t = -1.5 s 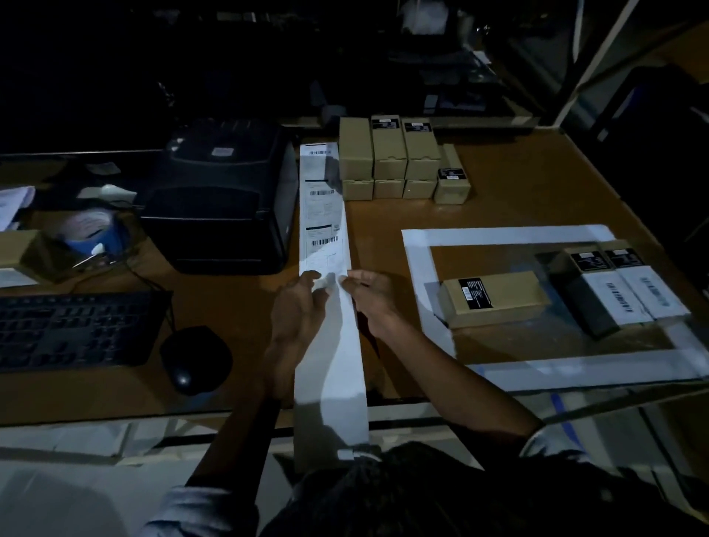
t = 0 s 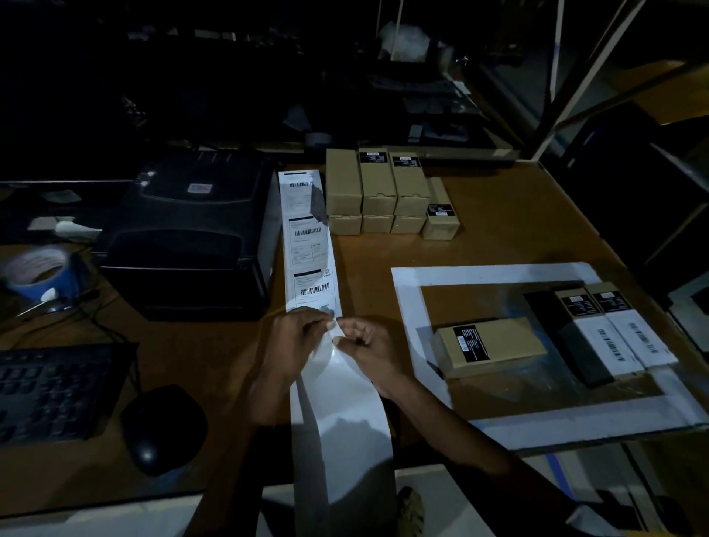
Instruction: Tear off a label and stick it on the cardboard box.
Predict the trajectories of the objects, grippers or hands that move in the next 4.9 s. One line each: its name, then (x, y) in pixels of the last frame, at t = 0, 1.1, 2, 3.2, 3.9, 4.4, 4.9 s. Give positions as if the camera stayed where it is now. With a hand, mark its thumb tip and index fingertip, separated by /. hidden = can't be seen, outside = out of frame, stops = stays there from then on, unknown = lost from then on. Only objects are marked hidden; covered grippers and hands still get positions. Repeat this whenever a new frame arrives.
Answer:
white barcode shipping label: (314, 297) (312, 289) (313, 270) (304, 183) (429, 248) (522, 316) (530, 320)
long white label backing strip: (327, 354) (327, 346) (318, 328) (320, 319) (312, 309) stops
left hand: (327, 322)/(330, 319) (320, 307)/(321, 313) (305, 266)/(304, 274) (287, 202)/(289, 208) unknown
right hand: (336, 340)/(333, 326) (333, 338)/(329, 320) (311, 358)/(313, 311) (318, 348)/(324, 306) (447, 291)/(437, 288) (558, 347)/(548, 348) (564, 343)/(559, 339)

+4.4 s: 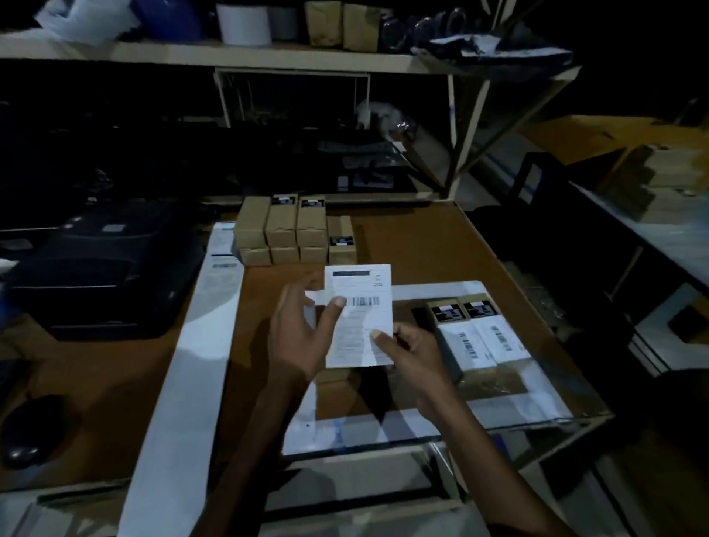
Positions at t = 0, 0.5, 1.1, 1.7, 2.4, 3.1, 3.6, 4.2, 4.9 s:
white barcode shipping label: (359, 314) (373, 316) (366, 336) (370, 347) (373, 350) stops
left hand: (339, 296)/(324, 281) (380, 271)/(378, 276) (371, 296)/(370, 298) (374, 313)/(369, 314) stops
right hand: (375, 335)/(372, 338) (382, 333)/(388, 332) (361, 360)/(360, 370) (374, 364)/(373, 385) (375, 365)/(376, 386) (376, 368)/(370, 384) (377, 366)/(376, 381) (378, 367)/(374, 376) (375, 367)/(381, 387)

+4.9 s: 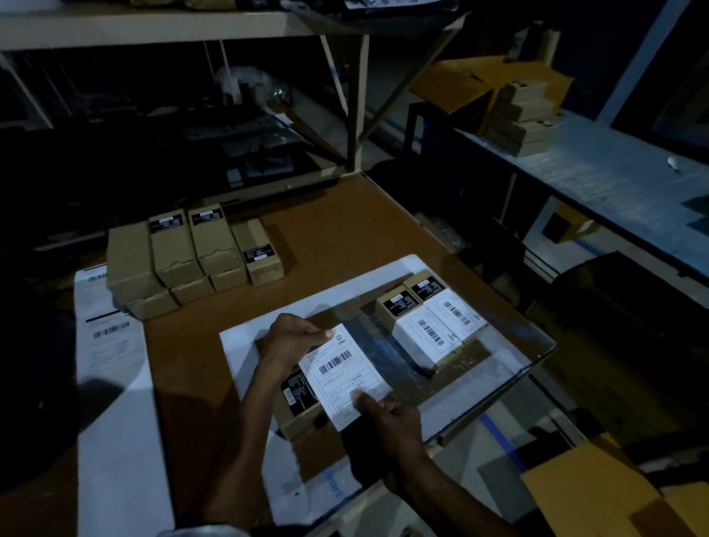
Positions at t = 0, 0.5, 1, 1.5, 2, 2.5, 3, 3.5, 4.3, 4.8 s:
small cardboard box with black sticker: (304, 396) (304, 396) (304, 396) (304, 396) (304, 396) (304, 396) (320, 391) (322, 373) stops
white barcode shipping label: (343, 375) (345, 373) (342, 377) (343, 375) (343, 375) (344, 376) (345, 376) (326, 359) (328, 364) (333, 377)
left hand: (334, 335)/(327, 340) (335, 331)/(329, 336) (332, 334)/(324, 341) (333, 334)/(325, 341) (333, 334)/(327, 340) (340, 349)/(326, 341) (330, 342)/(298, 321) (303, 362)/(287, 342) stops
right hand: (352, 399)/(362, 411) (354, 392)/(353, 412) (351, 397)/(353, 411) (353, 397)/(361, 414) (352, 400)/(355, 404) (352, 401)/(354, 411) (355, 400)/(370, 407) (312, 394)/(320, 359) (306, 405)/(311, 359) (349, 366)/(354, 328)

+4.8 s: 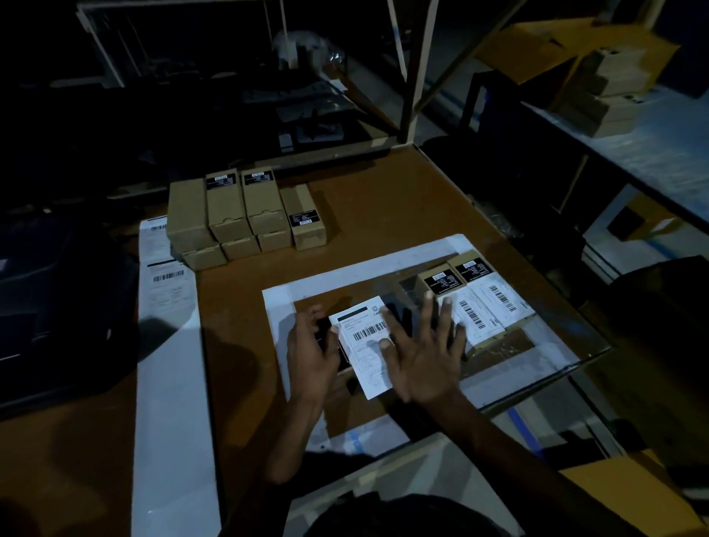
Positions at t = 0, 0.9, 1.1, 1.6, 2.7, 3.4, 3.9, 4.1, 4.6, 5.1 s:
small cardboard box with black sticker: (354, 343) (360, 347) (357, 347) (362, 348) (359, 353) (358, 353) (365, 351) (364, 352) (349, 347) (344, 329)
white barcode shipping label: (367, 344) (370, 352) (372, 358) (380, 353) (373, 361) (376, 359) (382, 354) (382, 355) (360, 324) (350, 298)
left hand: (335, 326)/(323, 307) (347, 330)/(349, 316) (349, 324)/(351, 315) (351, 325)/(342, 327) (339, 321)/(343, 335) (338, 321)/(337, 348) (353, 353)/(349, 326) (351, 384)/(345, 325) (328, 345)/(341, 318) (346, 348)/(332, 290)
right hand: (384, 335)/(393, 300) (378, 330)/(363, 316) (364, 331)/(347, 311) (374, 310)/(379, 286) (362, 325)/(358, 313) (377, 310)/(388, 307) (416, 330)/(400, 320) (424, 357)/(410, 327) (394, 344)/(389, 313) (376, 333)/(364, 293)

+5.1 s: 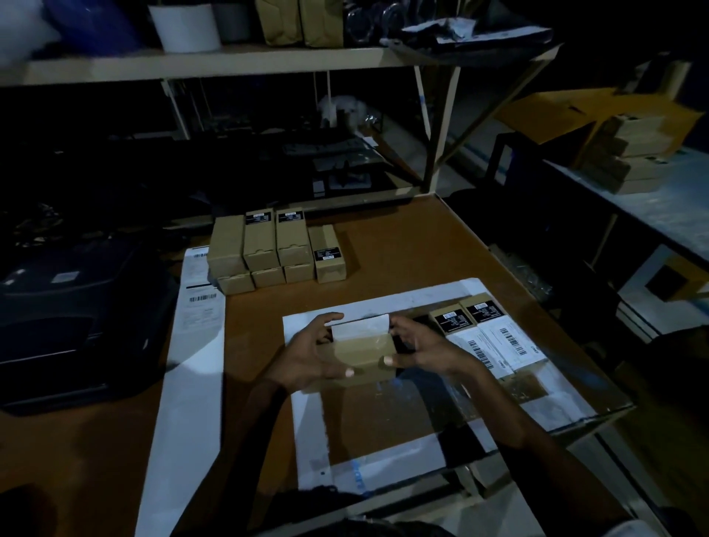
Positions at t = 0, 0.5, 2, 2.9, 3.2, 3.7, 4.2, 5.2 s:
small cardboard box with black sticker: (352, 354) (352, 360) (354, 360) (354, 353) (355, 351) (358, 353) (356, 352) (412, 368)
white barcode shipping label: (361, 328) (373, 333) (364, 349) (362, 345) (363, 343) (365, 344) (365, 344) (419, 377)
left hand: (353, 375)/(346, 319) (345, 382)/(357, 338) (338, 386)/(338, 384) (354, 373)/(331, 335) (348, 372)/(326, 332) (348, 370)/(328, 332) (347, 376)/(331, 336) (394, 367)/(376, 327)
right hand: (384, 363)/(375, 324) (379, 369)/(370, 336) (378, 369)/(389, 354) (342, 366)/(352, 330) (319, 364)/(329, 331) (321, 380)/(338, 346) (336, 374)/(352, 339) (420, 398)/(441, 374)

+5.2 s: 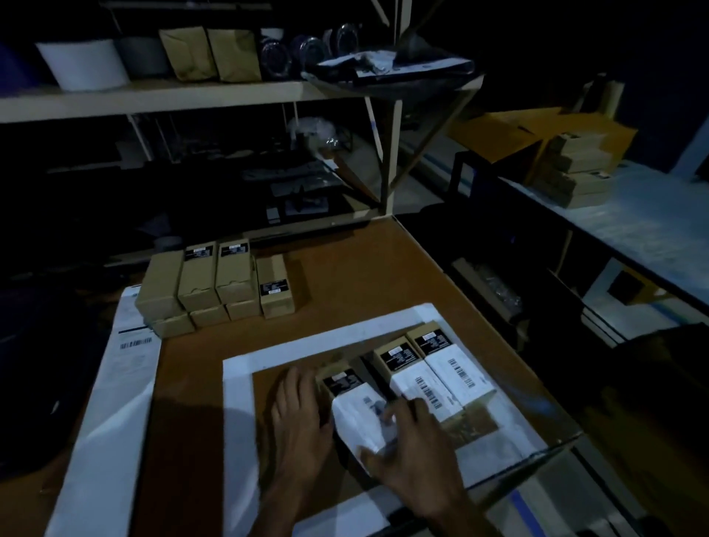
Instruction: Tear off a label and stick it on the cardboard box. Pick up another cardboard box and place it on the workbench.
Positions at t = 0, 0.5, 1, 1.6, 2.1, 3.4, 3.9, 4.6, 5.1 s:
small cardboard box with black sticker: (357, 412) (349, 420) (349, 418) (367, 386) (373, 380) (417, 366) stops
white barcode shipping label: (363, 421) (374, 435) (378, 429) (393, 397) (389, 389) (372, 392) stops
small cardboard box with black sticker: (275, 287) (275, 287) (275, 287) (275, 287) (275, 287) (273, 284) (279, 299) (263, 415) (265, 428)
cardboard box with white shipping label: (418, 382) (418, 382) (412, 385) (414, 373) (419, 365) hidden (428, 361) stops
left hand: (335, 413)/(315, 370) (356, 428)/(328, 408) (355, 405)/(350, 422) (380, 387)/(370, 376) (361, 383)/(362, 378) (277, 304)/(256, 312) (259, 321)/(261, 329) (207, 445)/(223, 421) (211, 464)/(213, 433)
right hand: (355, 453)/(380, 420) (366, 474)/(376, 415) (406, 462)/(409, 399) (423, 424)/(438, 375) (418, 420)/(414, 374) (269, 266)/(281, 257) (289, 273)/(299, 269) (283, 407)/(308, 391) (287, 458)/(308, 425)

